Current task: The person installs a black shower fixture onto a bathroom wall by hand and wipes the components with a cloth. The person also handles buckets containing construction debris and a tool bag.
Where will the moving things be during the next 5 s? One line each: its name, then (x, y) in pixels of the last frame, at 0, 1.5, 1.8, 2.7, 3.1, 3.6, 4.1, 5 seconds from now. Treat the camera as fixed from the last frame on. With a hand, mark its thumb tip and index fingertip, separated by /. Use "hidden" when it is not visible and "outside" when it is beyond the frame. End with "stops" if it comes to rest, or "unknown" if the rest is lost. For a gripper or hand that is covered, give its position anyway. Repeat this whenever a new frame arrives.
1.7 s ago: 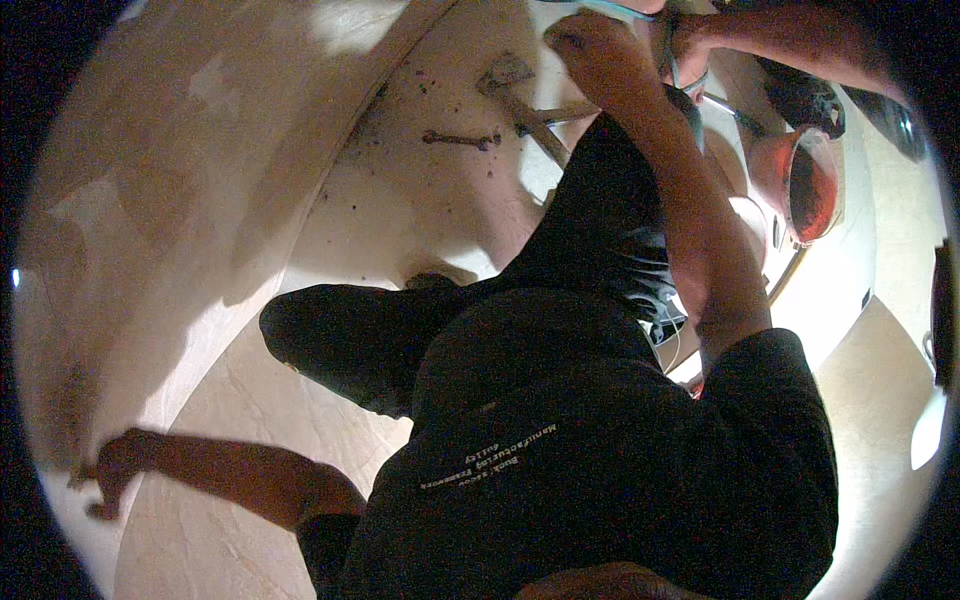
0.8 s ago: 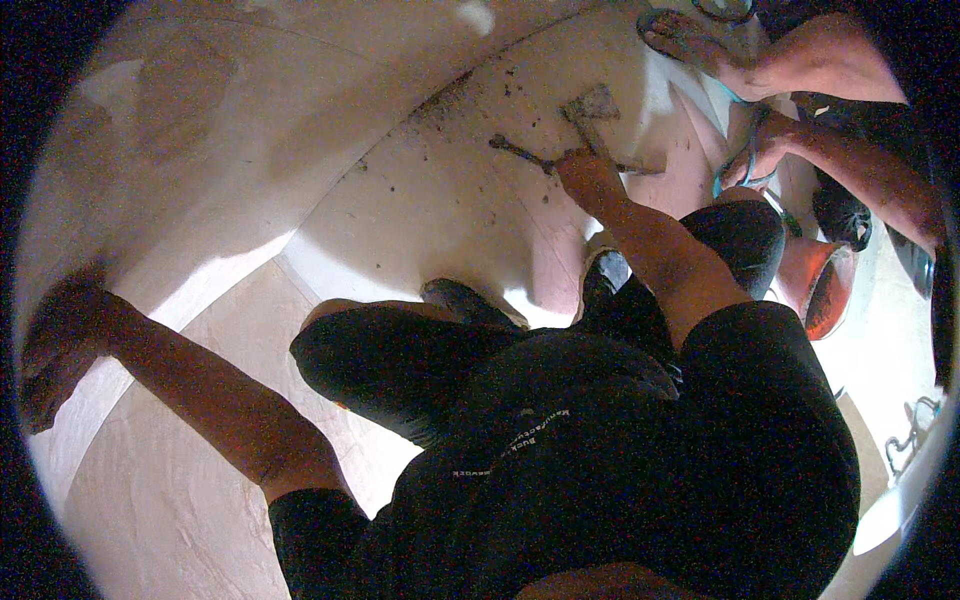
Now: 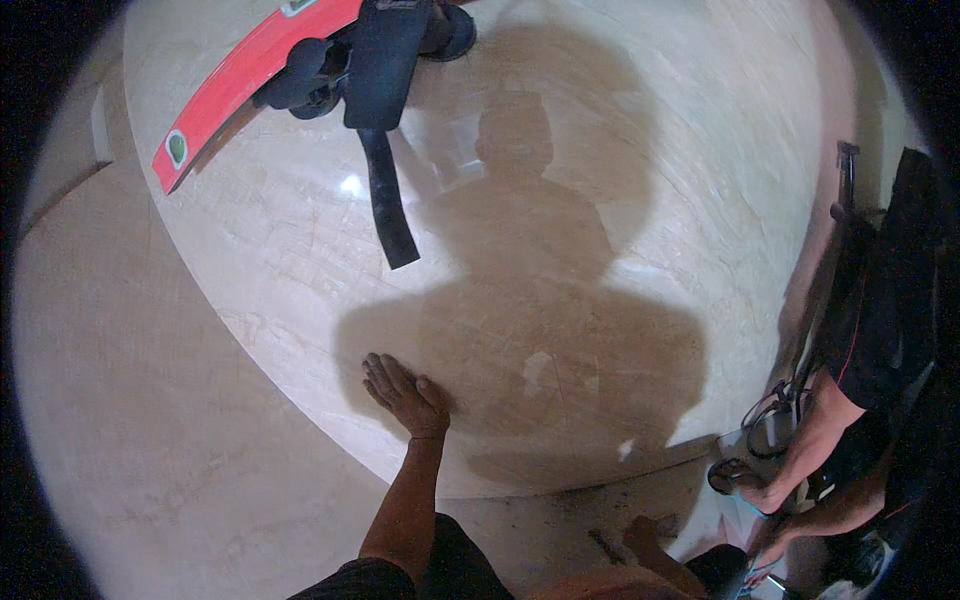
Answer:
left hand: (421, 376)/(383, 357) (516, 599)/(519, 591) outside (265, 412)/(292, 416) (301, 464)/(315, 465) (288, 499)/(283, 497) (298, 506)/(288, 513) (286, 490)/(280, 495)
right hand: (620, 531)/(624, 522) (626, 453)/(626, 445) outside (316, 98)/(494, 135) (266, 150)/(369, 87) (451, 102)/(496, 16) (331, 161)/(451, 147) (400, 158)/(525, 103)

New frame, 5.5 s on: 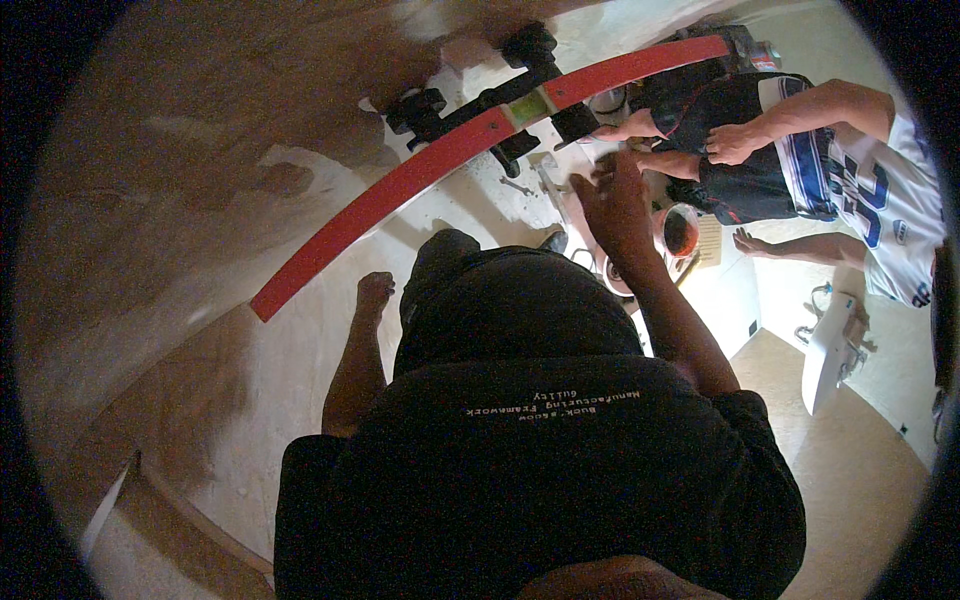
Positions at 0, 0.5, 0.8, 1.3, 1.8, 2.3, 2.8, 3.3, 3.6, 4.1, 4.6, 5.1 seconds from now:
black shower mixer fixture: (492, 100) (490, 101) (494, 102) (492, 101) (487, 99) (510, 112) (510, 112) (510, 112) (537, 75) (540, 78) (534, 89) (535, 130)
left hand: (389, 279)/(391, 288) (386, 278)/(387, 285) (385, 278)/(384, 284) (380, 275)/(382, 271) (383, 275)/(383, 279) (395, 269)/(396, 272) (453, 234)/(445, 241) (474, 136)/(464, 138) (500, 59)/(477, 61) (502, 54)/(466, 65) (500, 61)/(468, 67) (484, 94)/(461, 100)
right hand: (568, 175)/(592, 158) (535, 149)/(507, 159) (525, 150)/(510, 156) (521, 152)/(525, 155) (528, 153)/(523, 154) (583, 181)/(579, 186) (612, 139)/(607, 147) (570, 76)/(562, 72) (546, 41)/(532, 34) (530, 42)/(529, 32) (532, 53)/(523, 52) (534, 78)/(528, 71)

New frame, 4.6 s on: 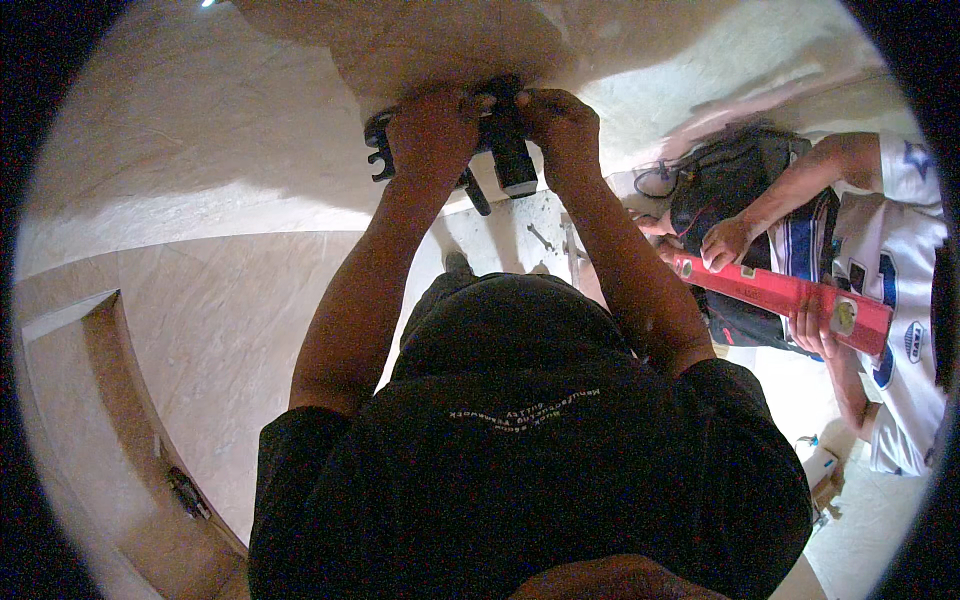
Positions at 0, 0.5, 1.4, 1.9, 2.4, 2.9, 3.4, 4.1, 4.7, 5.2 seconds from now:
black shower mixer fixture: (489, 135) (473, 172) (475, 199) (480, 195) (479, 200) (486, 220) (422, 237) (414, 235) (380, 250) (359, 252)
left hand: (486, 105)/(461, 105) (457, 131)/(440, 133) (472, 146)/(452, 145) (464, 145)/(456, 142) (466, 153)/(463, 150) (457, 168)/(453, 153) (333, 223)/(361, 208) (350, 193)/(405, 175) (362, 200)/(406, 184) (368, 213)/(407, 192)
right hand: (521, 103)/(520, 101) (510, 126)/(513, 120) (531, 134)/(528, 120) (529, 142)/(525, 127) (528, 152)/(521, 140) (538, 159)/(533, 147) (530, 161)/(519, 168) (549, 167)/(549, 182) (473, 201)/(479, 190) (423, 205)/(434, 194)

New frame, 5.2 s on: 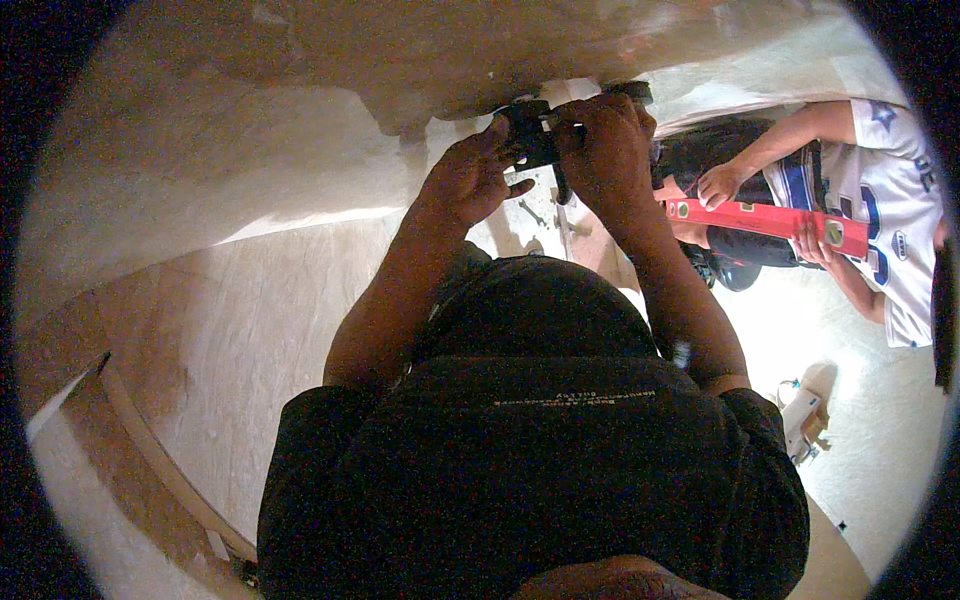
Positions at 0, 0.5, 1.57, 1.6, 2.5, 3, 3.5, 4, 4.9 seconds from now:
black shower mixer fixture: (540, 145) (548, 140) (577, 137) (578, 137) (569, 137) (572, 133) (576, 112) (540, 111) (573, 146)
left hand: (499, 129)/(521, 122) (514, 111)/(532, 116) (529, 132)/(539, 114) (527, 128)/(535, 113) (491, 106)/(520, 102) (492, 106)/(527, 101) (503, 87)/(536, 78) (504, 90)/(528, 86) (525, 140)/(537, 139)
right hand: (560, 128)/(565, 122) (565, 120)/(571, 115) (648, 138)/(660, 123) (648, 139)/(655, 125) (638, 137)/(627, 130) (638, 131)/(629, 126) (644, 117)/(632, 112) (592, 110)/(585, 83) (648, 241)/(646, 237)

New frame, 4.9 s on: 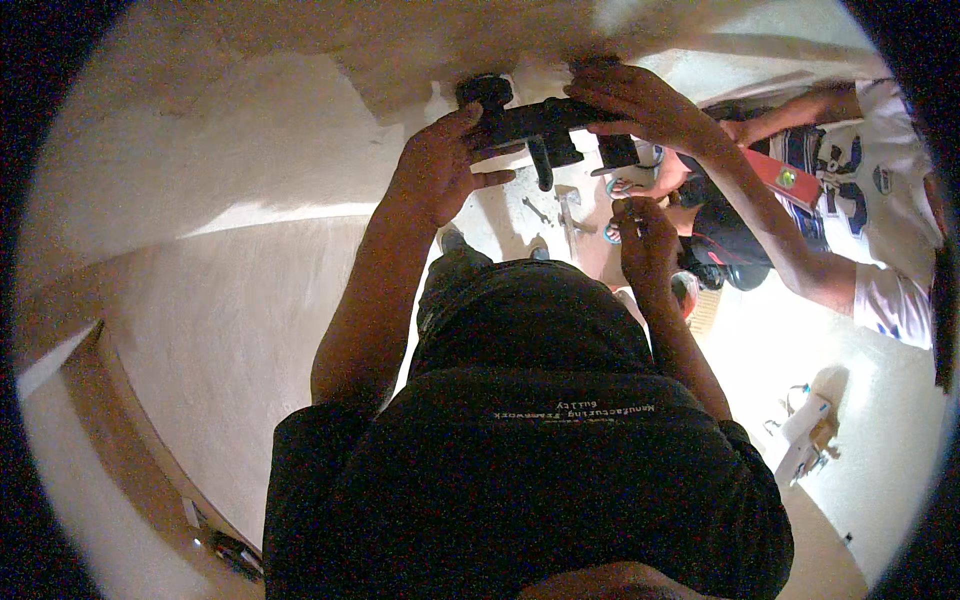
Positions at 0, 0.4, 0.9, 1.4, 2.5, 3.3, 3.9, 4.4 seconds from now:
black shower mixer fixture: (540, 120) (546, 120) (542, 119) (536, 116) (531, 79) stops
left hand: (476, 107)/(495, 109) (485, 105)/(499, 104) (486, 104)/(495, 101) (484, 107)/(493, 107) (397, 221)/(389, 222) (448, 233)/(452, 230) (428, 271)/(426, 263) (445, 254)/(441, 254)
right hand: (620, 209)/(619, 207) (635, 178)/(628, 169) (618, 170)/(621, 153) (613, 170)/(620, 151) (513, 385)/(511, 384) (564, 365)/(565, 369) (596, 336)/(596, 339) (596, 344)/(594, 347)

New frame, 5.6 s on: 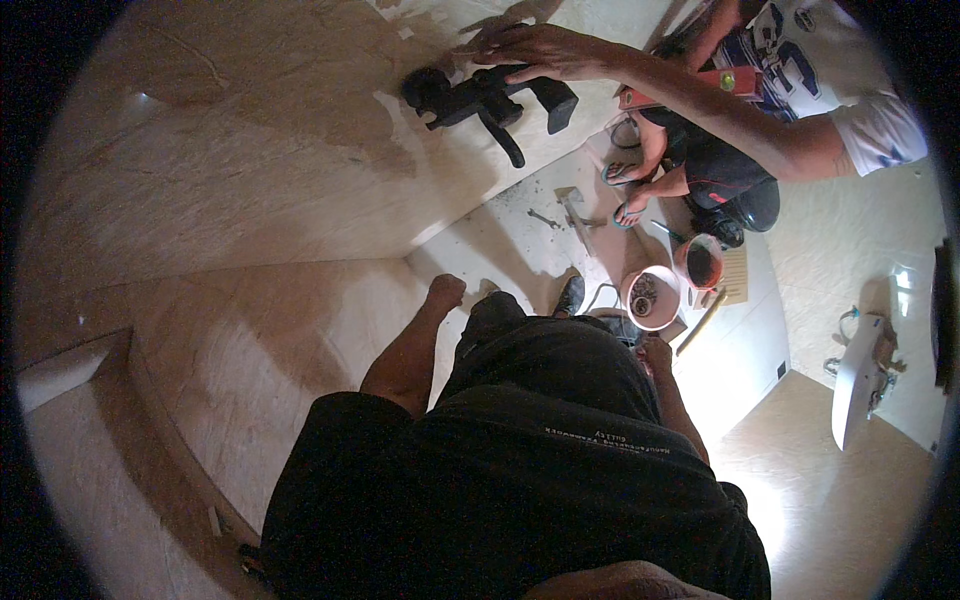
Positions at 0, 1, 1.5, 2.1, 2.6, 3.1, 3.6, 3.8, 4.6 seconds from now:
black shower mixer fixture: (483, 97) (483, 97) (483, 97) (467, 124) (469, 131) stops
left hand: (466, 291)/(463, 290) (440, 257)/(442, 260) (382, 127)/(411, 125) (426, 125)/(444, 126) (423, 133)/(447, 131) (423, 137)/(445, 139) (432, 139)/(433, 140) (434, 142)/(434, 136) (417, 128)/(444, 120)
right hand: (636, 346)/(637, 348) (626, 345)/(629, 343) (612, 235)/(612, 234) (467, 89)/(473, 81) (477, 110)/(466, 102) (474, 110)/(471, 104) (467, 108)/(454, 100) (468, 104)/(467, 101) (457, 102)/(473, 100)

